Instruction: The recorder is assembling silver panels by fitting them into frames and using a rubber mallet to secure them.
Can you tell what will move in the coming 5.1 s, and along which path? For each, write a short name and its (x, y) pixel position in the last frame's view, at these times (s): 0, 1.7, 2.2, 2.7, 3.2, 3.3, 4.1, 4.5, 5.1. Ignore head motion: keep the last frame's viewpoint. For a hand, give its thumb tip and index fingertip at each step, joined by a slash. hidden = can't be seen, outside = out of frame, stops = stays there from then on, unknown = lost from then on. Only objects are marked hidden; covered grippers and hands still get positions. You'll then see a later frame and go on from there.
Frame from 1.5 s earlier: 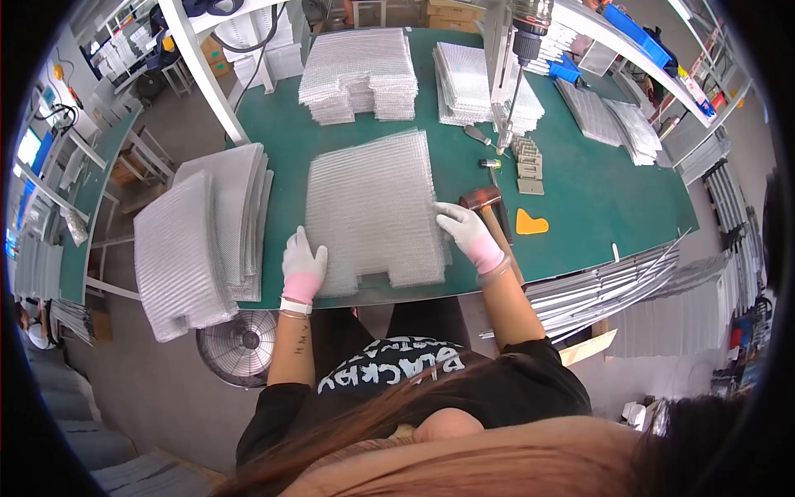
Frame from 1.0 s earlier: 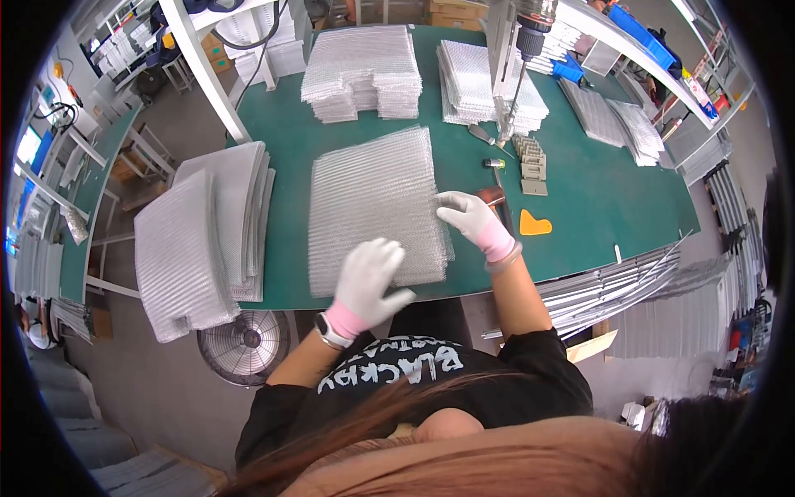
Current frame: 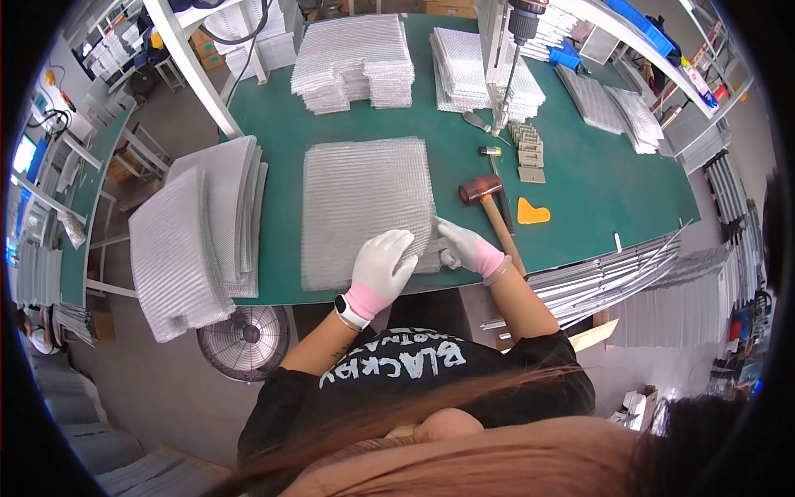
notched silver mesh panel stack: (369, 211) (377, 211) (389, 205) (412, 194) (404, 194) (409, 190) (370, 206) stops
left hand: (414, 259)/(410, 238) (423, 287)/(427, 246) (334, 230)/(333, 213) (328, 235)/(323, 220) (345, 223)/(335, 201) (345, 223)/(336, 201) (307, 219)/(312, 208) (322, 220)/(303, 202) (321, 218)/(300, 197)
right hand: (439, 223)/(429, 222) (445, 235)/(430, 216) (444, 224)/(458, 187) (482, 181)/(484, 150) (470, 185)/(468, 154) (478, 186)/(477, 153) (429, 217)/(445, 185) (424, 225)/(438, 194) (417, 210)/(435, 175)

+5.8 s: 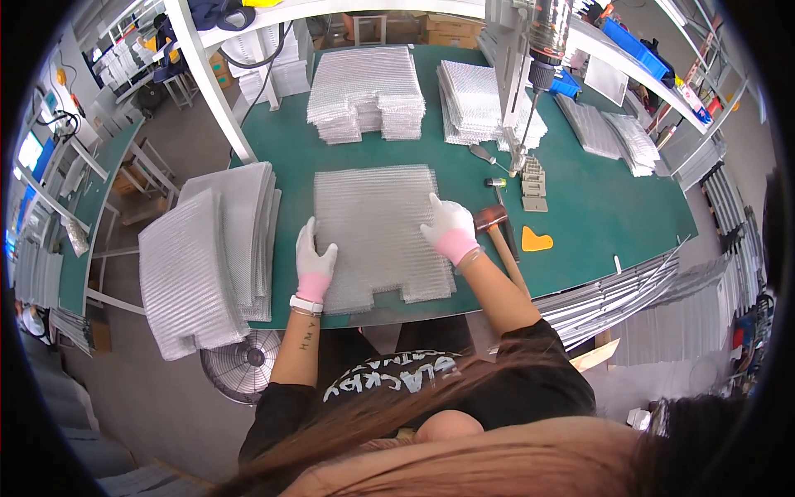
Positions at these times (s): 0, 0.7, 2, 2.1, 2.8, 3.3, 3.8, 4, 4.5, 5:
notched silver mesh panel stack: (380, 234) (382, 227) (384, 234) (384, 232) (388, 219) (383, 232) (385, 230) (392, 222) (381, 228) (381, 236)
left hand: (332, 246)/(311, 218) (319, 241)/(316, 215) (340, 243)/(320, 217) (338, 240)/(319, 217) (301, 218)/(320, 225) (332, 239)/(317, 223) (330, 239)/(320, 224) (326, 225)/(324, 222) (305, 217)/(323, 230) (332, 240)/(317, 231)
right hand: (426, 225)/(435, 197) (441, 203)/(450, 182) (428, 244)/(448, 209) (430, 239)/(453, 203) (441, 220)/(447, 196) (432, 236)/(449, 205) (436, 203)/(440, 189) (441, 198)/(443, 181) (433, 201)/(429, 190) (431, 207)/(436, 195)

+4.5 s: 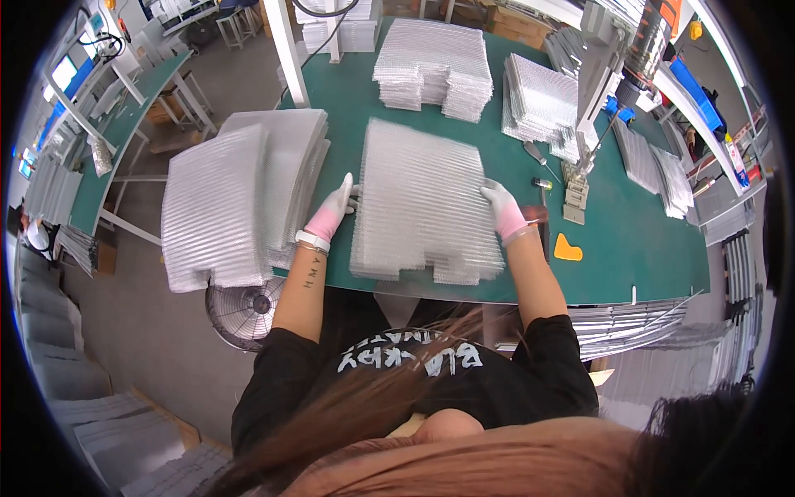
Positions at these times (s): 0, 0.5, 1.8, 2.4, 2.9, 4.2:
left hand: (350, 174)/(363, 191) (372, 202)/(357, 190) (377, 156)/(361, 153) (387, 150)/(362, 130) (357, 442)/(414, 283) (396, 346)/(381, 338)
right hand: (478, 187)/(476, 176) (474, 193)/(482, 182) (462, 187)/(485, 182) (471, 191)/(489, 181) (483, 242)/(498, 226) (523, 267)/(538, 248)

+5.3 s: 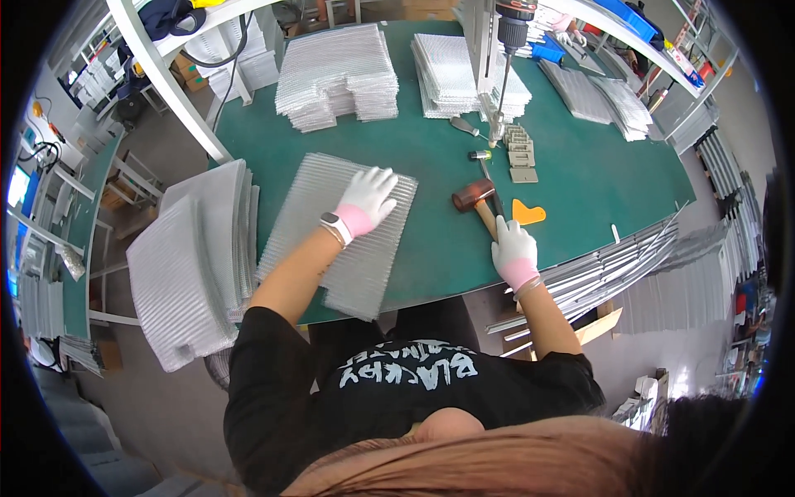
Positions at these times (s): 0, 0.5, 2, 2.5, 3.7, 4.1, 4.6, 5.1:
notched silver mesh panel stack: (338, 231) (337, 231) (336, 233) (340, 230) (339, 230) (342, 213) stops
brown rubber mallet with wooden handle: (484, 212) (450, 194) (439, 211) (425, 237) (428, 254) (445, 235) (430, 258) (435, 231)
left hand: (389, 203)/(392, 179) (395, 207)/(399, 183) (388, 216)/(393, 195) (385, 217)/(380, 212) (370, 258)/(369, 243) (380, 262)/(378, 239) (384, 253)/(381, 230) (382, 254)/(380, 230)
right hand: (495, 242)/(502, 218) (461, 218)/(461, 188) (457, 243)/(452, 213) (453, 251)/(445, 223) (457, 280)/(446, 250) (476, 262)/(468, 231) (462, 275)/(447, 250) (456, 262)/(441, 236)

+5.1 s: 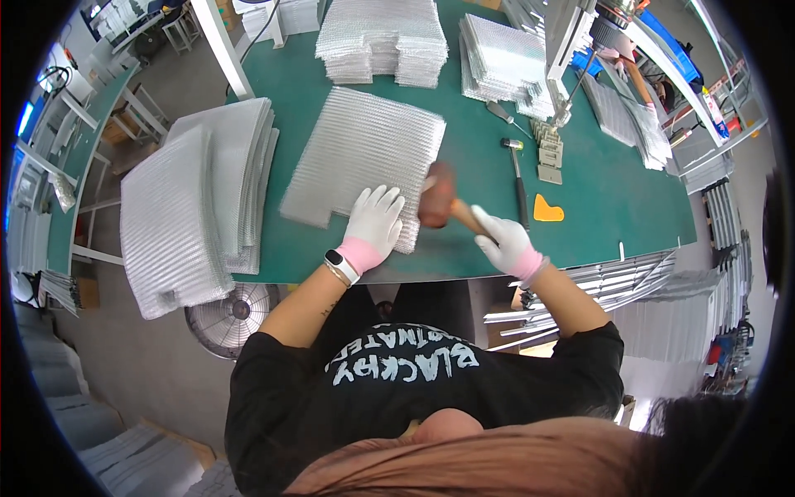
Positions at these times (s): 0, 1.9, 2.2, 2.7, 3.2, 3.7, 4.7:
notched silver mesh panel stack: (365, 168) (372, 197) (373, 195) (372, 196) (371, 194) (378, 194) (388, 166)
brown rubber mallet with wooden handle: (457, 209) (517, 196) (520, 190) (487, 206) (484, 220) (525, 217) (510, 209)
left hand: (397, 223)/(400, 198) (447, 192)/(452, 173) (448, 190)/(452, 171) (447, 191)/(451, 172) (449, 188)/(453, 169) (405, 264)/(413, 232) (432, 217)/(434, 189)
right hand: (473, 244)/(464, 215) (520, 233)/(520, 207) (518, 228)/(520, 197) (513, 232)/(505, 202) (504, 247)/(505, 217) (530, 253)/(539, 222) (509, 235)/(511, 203)

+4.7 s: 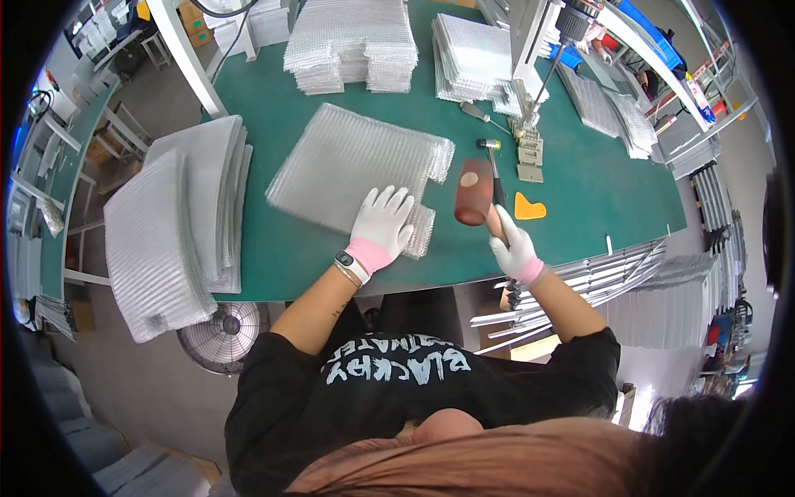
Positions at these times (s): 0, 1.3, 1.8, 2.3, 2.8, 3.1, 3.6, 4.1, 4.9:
notched silver mesh panel stack: (360, 176) (360, 183) (358, 194) stops
brown rubber mallet with wooden handle: (487, 211) (493, 251) (480, 202) (481, 197) (504, 221) (477, 216) (484, 241) (420, 250) (405, 268)
left hand: (408, 225)/(408, 196) (434, 239)/(444, 207) (428, 189)/(436, 178) (433, 187)/(436, 177) (409, 197)/(423, 183) (409, 198)/(424, 184) (393, 213)/(406, 195) (383, 219)/(391, 201) (365, 224)/(371, 210)
right hand: (488, 238)/(487, 205) (496, 282)/(503, 257) (496, 240)/(498, 210) (490, 239)/(495, 209) (486, 253)/(495, 221) (474, 260)/(480, 228) (467, 274)/(476, 241) (443, 292)/(439, 257) (423, 314)/(426, 274)

